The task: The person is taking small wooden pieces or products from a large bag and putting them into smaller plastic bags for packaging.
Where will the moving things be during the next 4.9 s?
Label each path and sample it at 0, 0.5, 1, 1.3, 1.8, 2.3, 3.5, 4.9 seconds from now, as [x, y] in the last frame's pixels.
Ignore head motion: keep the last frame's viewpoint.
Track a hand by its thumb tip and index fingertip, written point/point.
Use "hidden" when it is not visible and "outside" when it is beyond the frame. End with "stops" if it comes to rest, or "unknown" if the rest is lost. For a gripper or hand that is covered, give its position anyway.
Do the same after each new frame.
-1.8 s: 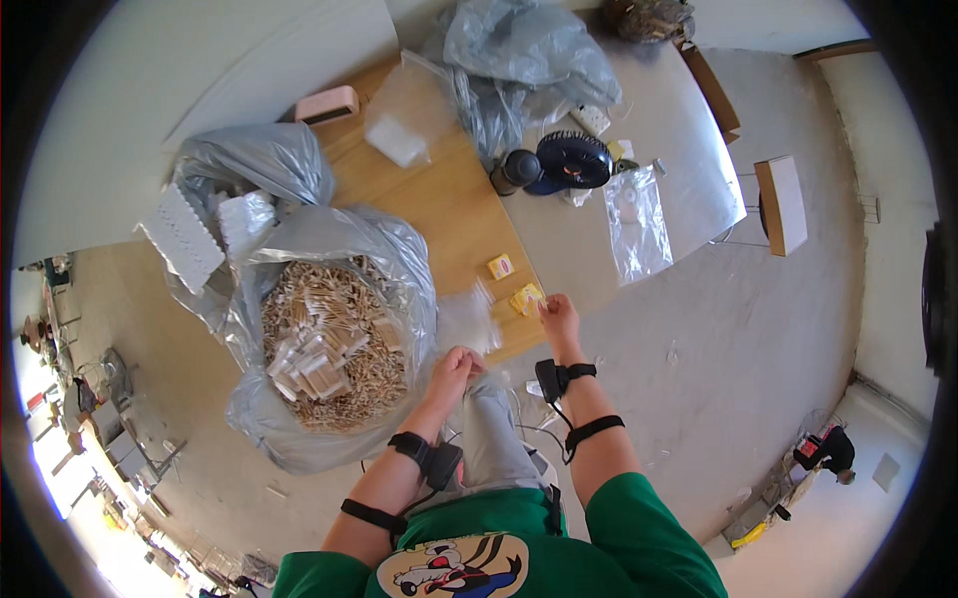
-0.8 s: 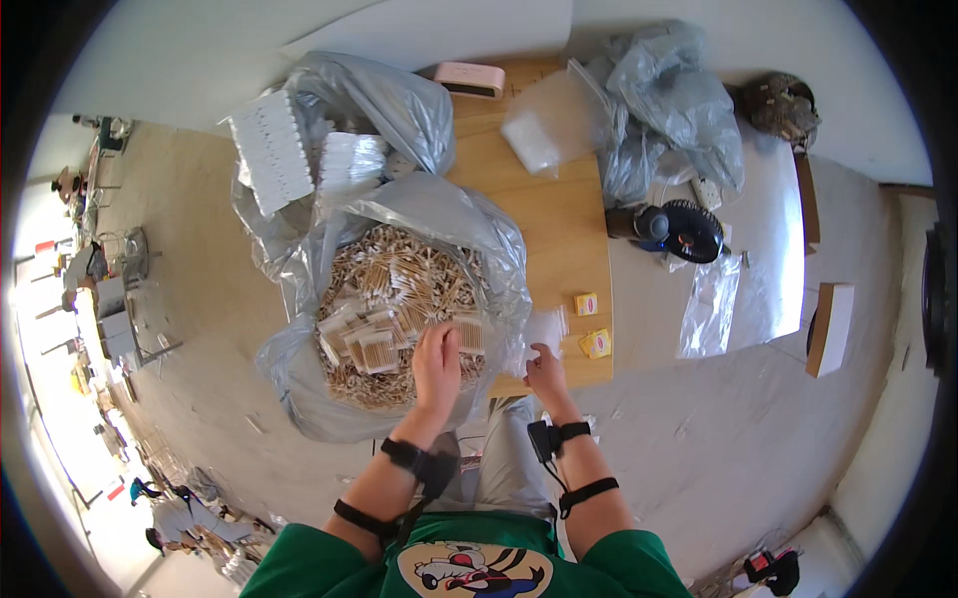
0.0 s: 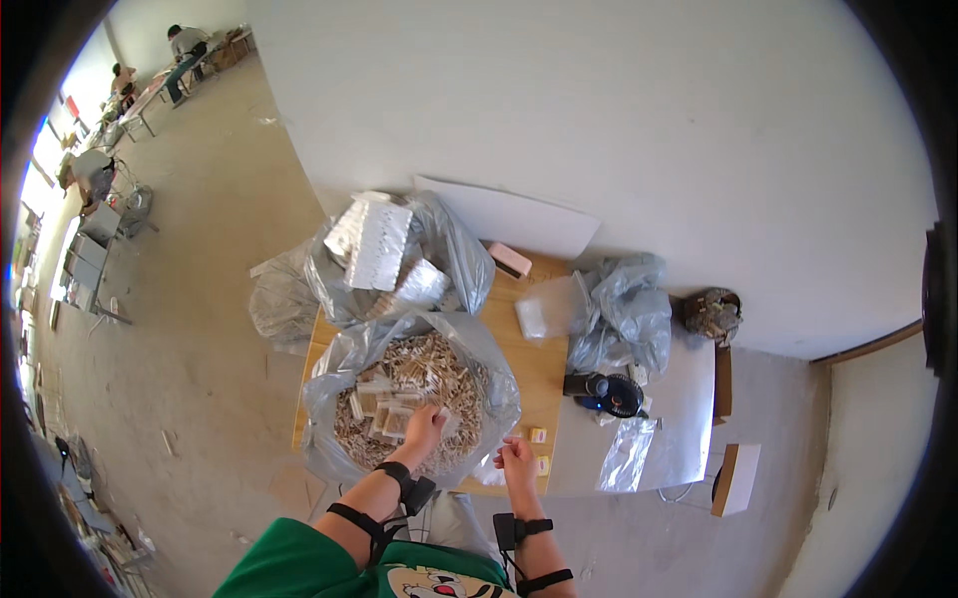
small clear plastic bag: [448, 423] [450, 400] [427, 398] [418, 398] [416, 395] [423, 400] [427, 406] [426, 396]
bundle of wooden cotton swabs: [448, 423] [454, 400] [431, 402] [418, 406] [421, 407] [423, 409] [429, 416] [426, 399]
left hand: [443, 420]/[438, 419] [429, 396]/[420, 392] [416, 397]/[417, 404] [412, 388]/[408, 397] [422, 388]/[420, 397] [418, 400]/[411, 399] [429, 399]/[422, 390] [405, 374]/[395, 382]
right hand: [504, 447]/[504, 441] [466, 403]/[480, 392] [452, 389]/[455, 378] [431, 394]/[438, 381] [421, 400]/[425, 380] [435, 397]/[448, 385] [441, 388]/[439, 389] [457, 378]/[448, 388]

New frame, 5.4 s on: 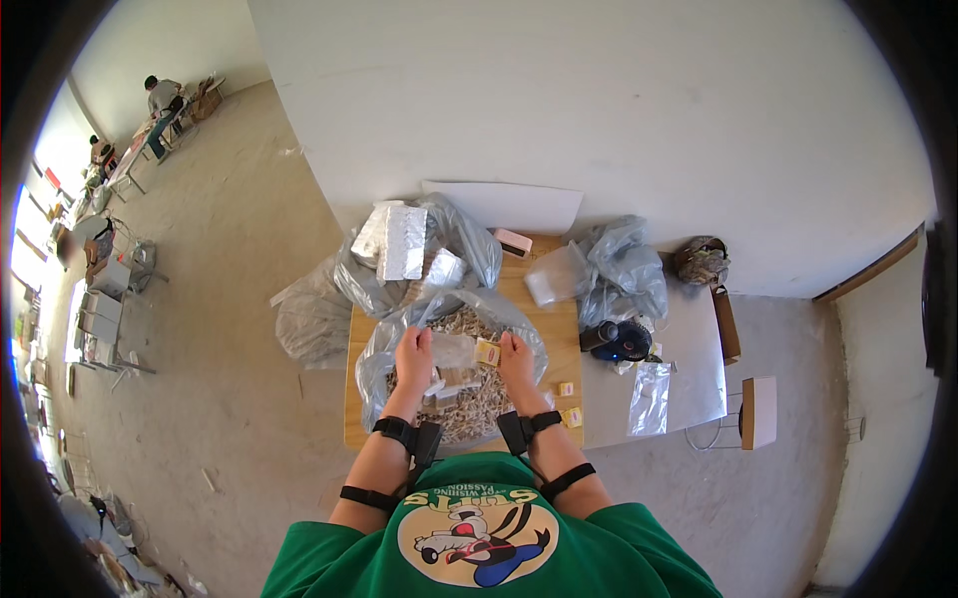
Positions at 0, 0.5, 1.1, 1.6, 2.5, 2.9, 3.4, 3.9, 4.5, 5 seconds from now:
small clear plastic bag: [454, 351] [420, 357] [435, 377] [493, 392] [537, 406] [537, 406] [537, 406] [537, 406] [537, 406] hidden
small yellow label: [489, 354] [483, 350] hidden hidden [570, 416] [584, 397] [561, 399] [571, 420] stops
left hand: [428, 331]/[423, 341] [395, 339]/[390, 349] [413, 360]/[411, 368] [467, 370]/[461, 375] [424, 353]/[418, 349] [461, 346]/[463, 344] [491, 384]/[494, 366] [434, 386]/[419, 364] [437, 389]/[421, 368] [444, 389]/[428, 366]
right hand: [504, 334]/[500, 344] [490, 339]/[488, 341] [460, 360]/[456, 364] [519, 393]/[523, 394] [556, 426]/[560, 424] [545, 393]/[544, 392] [561, 404]/[563, 402] [573, 429]/[576, 427] [571, 423]/[569, 425] [538, 430]/[535, 438]

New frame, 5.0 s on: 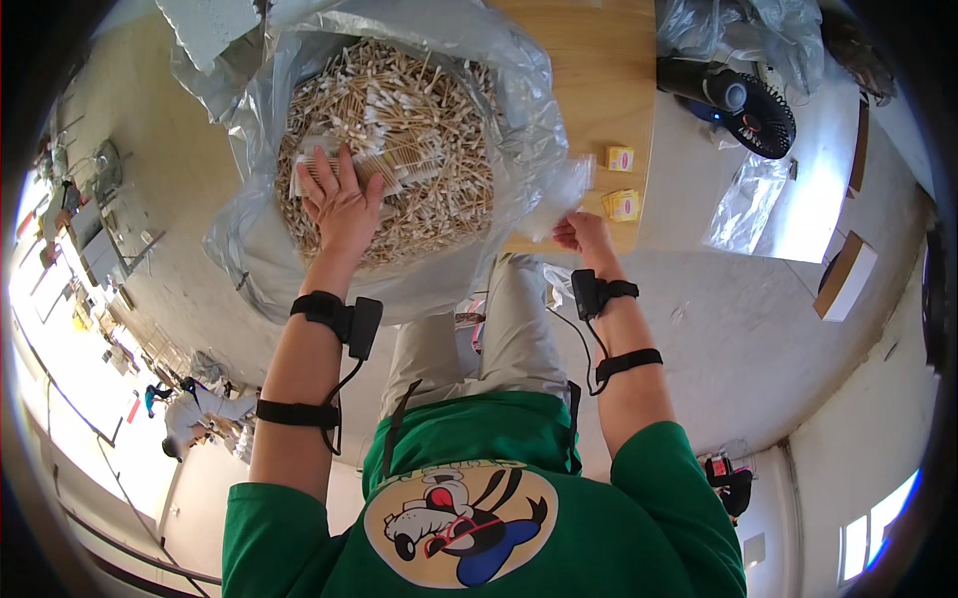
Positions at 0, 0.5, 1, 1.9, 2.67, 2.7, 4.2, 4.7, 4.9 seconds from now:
left hand: [380, 179]/[344, 147] [391, 172]/[356, 135] [396, 177]/[360, 140] [391, 187]/[351, 152] [479, 265]/[463, 239] [490, 280]/[482, 254] [406, 205]/[382, 197] [389, 210]/[374, 202] [383, 204]/[366, 193]
right hand: [567, 212]/[561, 224] [575, 209]/[568, 220] [574, 211]/[567, 221] [593, 234]/[585, 244] [592, 183]/[590, 194] [592, 182]/[590, 193] [430, 270]/[430, 274] [420, 197]/[422, 177] [413, 184]/[417, 176]

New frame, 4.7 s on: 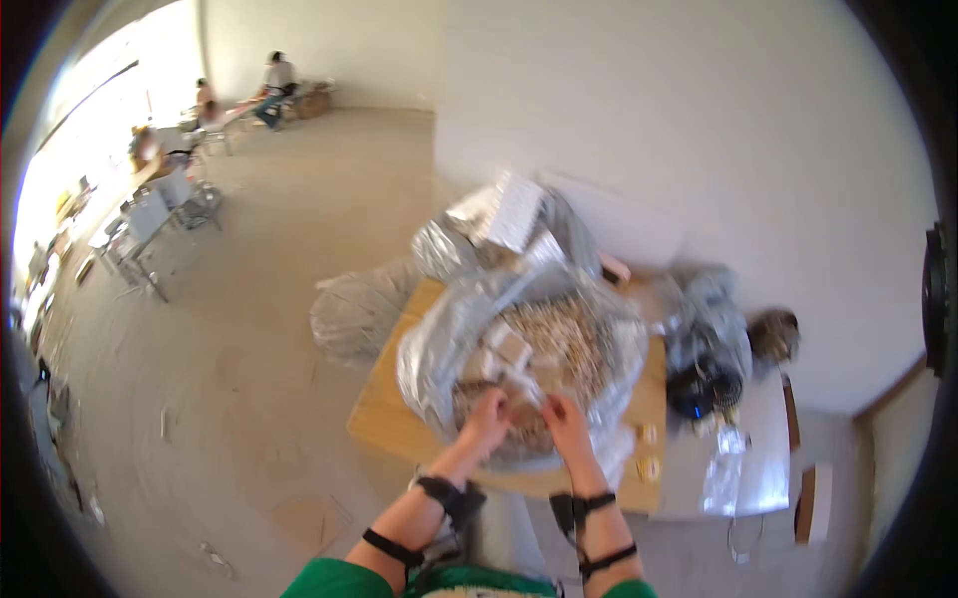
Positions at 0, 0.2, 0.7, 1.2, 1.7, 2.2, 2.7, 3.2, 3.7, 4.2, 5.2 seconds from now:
small clear plastic bag: [521, 405] [518, 395] [519, 400] [524, 394] [527, 396] [527, 386] [522, 394] [523, 395] [517, 399] [501, 388] [493, 392]
bundle of wooden cotton swabs: [521, 408] [518, 398] [520, 414] [525, 410] [531, 406] [532, 388] [525, 405] [529, 399] [533, 404] [551, 394] [547, 398]
left hand: [513, 412]/[504, 402] [512, 405]/[503, 392] [516, 396]/[518, 404] [526, 401]/[521, 402] [528, 408]/[520, 406] [517, 389]/[511, 386] [522, 394]/[516, 391] [508, 380]/[501, 381] [512, 384]/[504, 393] [474, 368]/[469, 378] [459, 374]/[455, 385]
right hand: [544, 409]/[548, 399] [545, 397]/[545, 397] [535, 412]/[536, 408] [536, 404]/[535, 392] [546, 402]/[549, 391] [551, 399]/[551, 388] [539, 384]/[539, 386] [553, 390]/[543, 398] [554, 388]/[547, 397] [573, 380]/[569, 390] [528, 427]/[525, 422]

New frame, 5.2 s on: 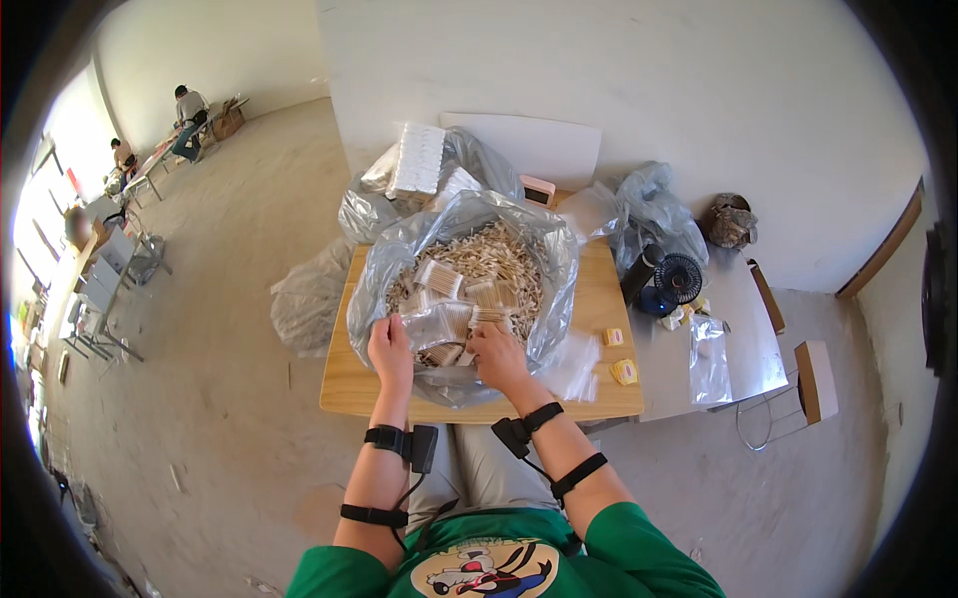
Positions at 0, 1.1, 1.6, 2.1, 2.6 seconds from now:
small clear plastic bag: [434, 326] [524, 364] [575, 370] [563, 366] [571, 361]
left hand: [396, 316]/[397, 329] [499, 341]/[501, 354] [557, 353]/[554, 351] [431, 330]/[421, 319] [458, 367]/[433, 335]
right hand: [481, 353]/[475, 348] [626, 373]/[633, 366] [598, 384]/[606, 373] [573, 357]/[585, 340] [548, 368]/[555, 348]

